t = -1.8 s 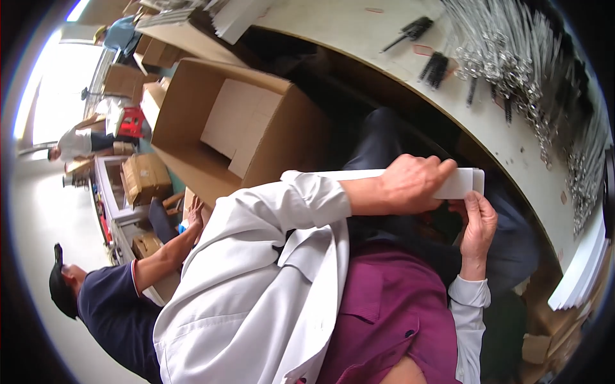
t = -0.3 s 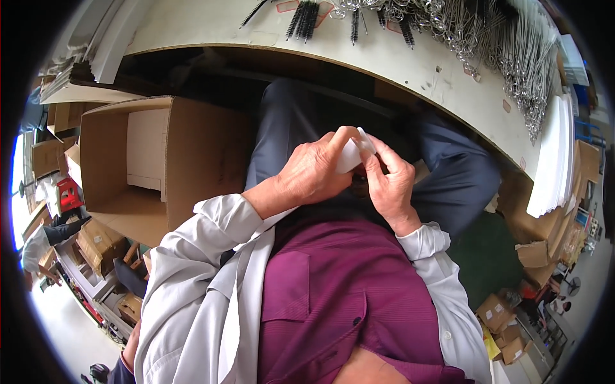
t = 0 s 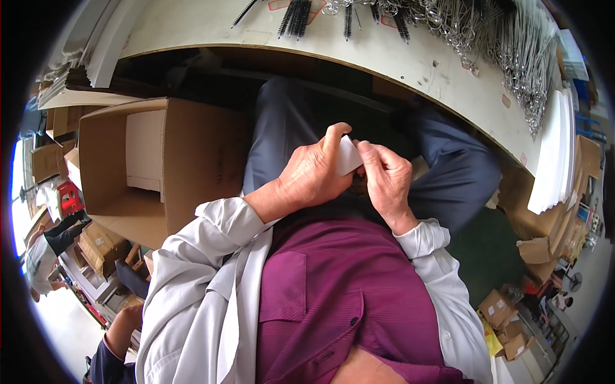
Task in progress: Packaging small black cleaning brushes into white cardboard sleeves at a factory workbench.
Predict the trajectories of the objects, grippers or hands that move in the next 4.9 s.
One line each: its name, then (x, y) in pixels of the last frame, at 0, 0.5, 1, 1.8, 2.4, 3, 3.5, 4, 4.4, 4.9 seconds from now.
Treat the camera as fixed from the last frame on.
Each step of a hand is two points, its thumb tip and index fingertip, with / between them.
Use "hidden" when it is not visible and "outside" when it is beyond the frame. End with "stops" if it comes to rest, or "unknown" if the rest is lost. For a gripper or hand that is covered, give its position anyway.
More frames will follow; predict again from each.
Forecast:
long white cardboard sleeve: (347, 158) (348, 158) (349, 160) (345, 154) (347, 134) (192, 35) outside stops
left hand: (347, 170)/(343, 132) (350, 168)/(343, 138) (346, 167)/(344, 142) (346, 165)/(342, 132) (341, 155)/(337, 119) outside outside outside outside outside
right hand: (358, 146)/(355, 147) (360, 142)/(359, 147) (362, 143)/(362, 151) (346, 159)/(353, 134) (369, 129)/(370, 109) (413, 79)/(414, 73) (415, 80)/(413, 77) (409, 80)/(409, 78) (429, 48)/(433, 43) outside

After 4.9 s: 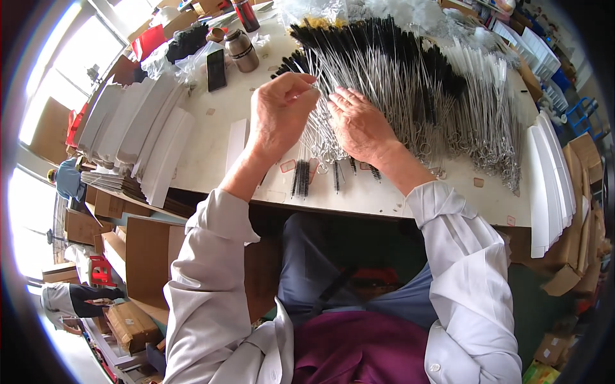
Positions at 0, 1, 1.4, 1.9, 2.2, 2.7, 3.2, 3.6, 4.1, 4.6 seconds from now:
bunch of black-bristled wire brushes: (313, 82) (375, 170) (477, 157) (506, 180) (503, 180) (495, 156) (492, 130) (499, 130) (416, 165) (382, 211)
bunch of white-bristled wire brushes: hidden hidden hidden hidden hidden (489, 99) (510, 105) (469, 141) (426, 207) (379, 217)
left hand: (315, 94)/(313, 96) (357, 240)/(353, 237) (418, 246)/(423, 242) (469, 141)/(465, 137) (471, 139)/(466, 140) (478, 123)/(473, 122) (477, 80)/(477, 95) (423, 48)/(422, 76) (396, 98)/(400, 127) (352, 135)/(348, 142)
right hand: (334, 121)/(331, 101) (411, 123)/(343, 138) (477, 162)/(458, 154) (495, 188)/(484, 182) (493, 188)/(482, 183) (492, 152)/(481, 151) (488, 126)/(476, 125) (503, 153)/(490, 161) (427, 199)/(407, 210) (394, 233)/(377, 240)

